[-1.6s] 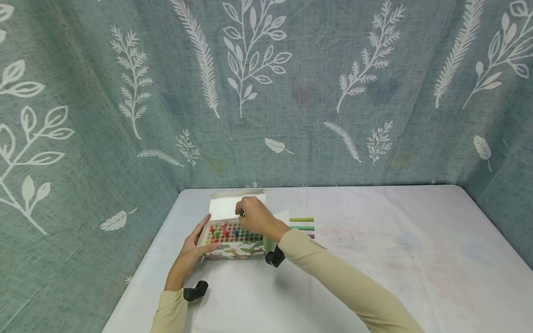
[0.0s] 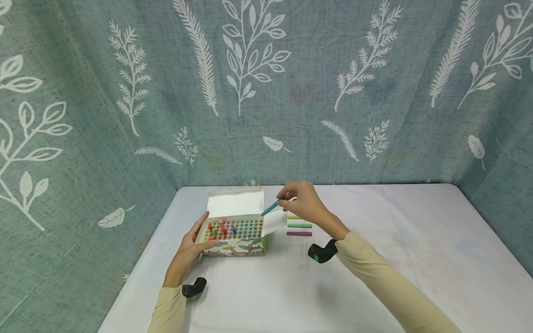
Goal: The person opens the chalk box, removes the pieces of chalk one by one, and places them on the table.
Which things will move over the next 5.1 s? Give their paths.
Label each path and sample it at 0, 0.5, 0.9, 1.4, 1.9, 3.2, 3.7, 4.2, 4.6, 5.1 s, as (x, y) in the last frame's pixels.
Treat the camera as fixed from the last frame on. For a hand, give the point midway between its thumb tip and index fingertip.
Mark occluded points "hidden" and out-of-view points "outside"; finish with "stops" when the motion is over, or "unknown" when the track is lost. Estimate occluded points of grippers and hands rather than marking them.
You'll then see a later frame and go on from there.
teal chalk stick: (270, 208) (283, 212) (290, 216) (298, 223) (301, 230) (297, 240) stops
right hand: (268, 201) (282, 205) (290, 211) (298, 219) (302, 227) (296, 240) (297, 239) (297, 238) (292, 224) (279, 212)

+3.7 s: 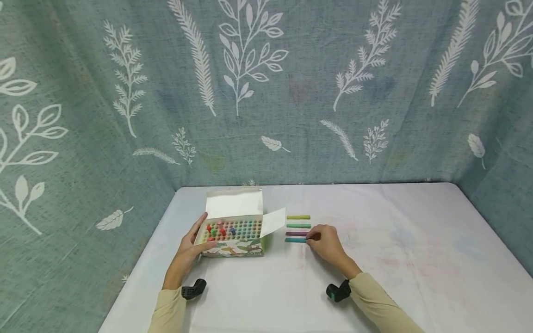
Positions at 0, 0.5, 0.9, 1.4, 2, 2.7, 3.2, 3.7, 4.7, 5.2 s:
blue chalk stick: (232, 230) (232, 230) (232, 230) (232, 230) (232, 230) (232, 230) (233, 231) (231, 230) (245, 210) (265, 204)
right hand: (296, 239) (296, 239) (291, 225) (277, 213) (250, 214) (225, 222) (221, 233) (221, 231) (235, 203) (259, 197)

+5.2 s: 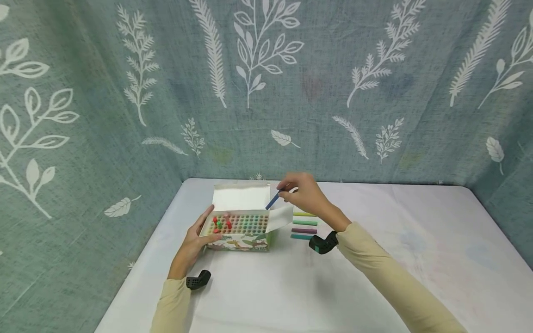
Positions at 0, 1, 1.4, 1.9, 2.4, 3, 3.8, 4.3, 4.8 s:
blue chalk stick: (273, 200) (299, 211) (306, 219) (309, 229) (308, 236) (305, 242) stops
right hand: (268, 193) (299, 208) (306, 217) (310, 227) (308, 235) (304, 241) (300, 241) (287, 228) (269, 219)

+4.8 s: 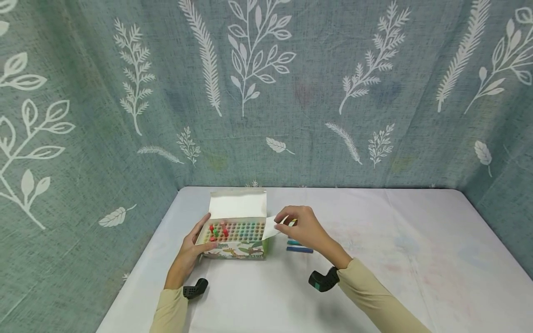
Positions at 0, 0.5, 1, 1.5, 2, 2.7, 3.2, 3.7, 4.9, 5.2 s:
red chalk stick: (226, 233) (226, 233) (226, 233) (226, 232) (227, 231) (228, 221) (243, 212) (265, 203) (315, 199) (322, 201)
right hand: (265, 225) (245, 226) (223, 224) (215, 234) (215, 229) (219, 214) (238, 204) (263, 195) (316, 194) (323, 198)

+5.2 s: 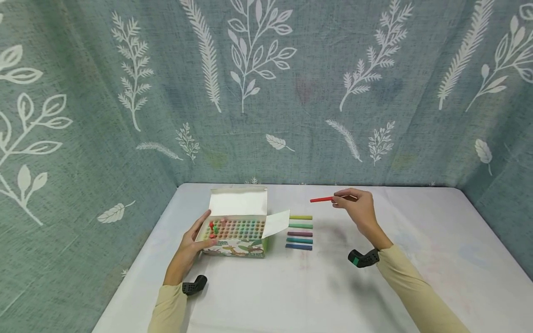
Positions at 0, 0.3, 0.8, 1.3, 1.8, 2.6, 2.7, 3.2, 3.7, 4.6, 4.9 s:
red chalk stick: (321, 199) (327, 203) (331, 210) (330, 216) stops
right hand: (323, 196) (327, 200) (331, 207) (330, 213) (331, 214) (315, 205) (310, 204) (286, 200) (256, 208) (212, 221) (211, 224)

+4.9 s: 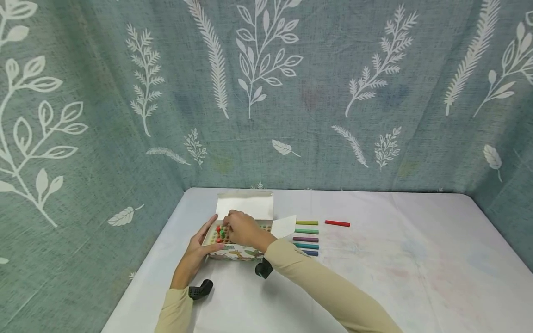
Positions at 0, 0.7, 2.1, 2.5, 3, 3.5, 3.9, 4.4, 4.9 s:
pink chalk stick: (228, 226) (228, 225) (254, 208) (269, 206) (283, 206) (301, 208) (313, 210) (324, 215) (332, 221)
right hand: (218, 228) (217, 222) (252, 201) (267, 200) (283, 200) (302, 202) (314, 206) (325, 212) (333, 217)

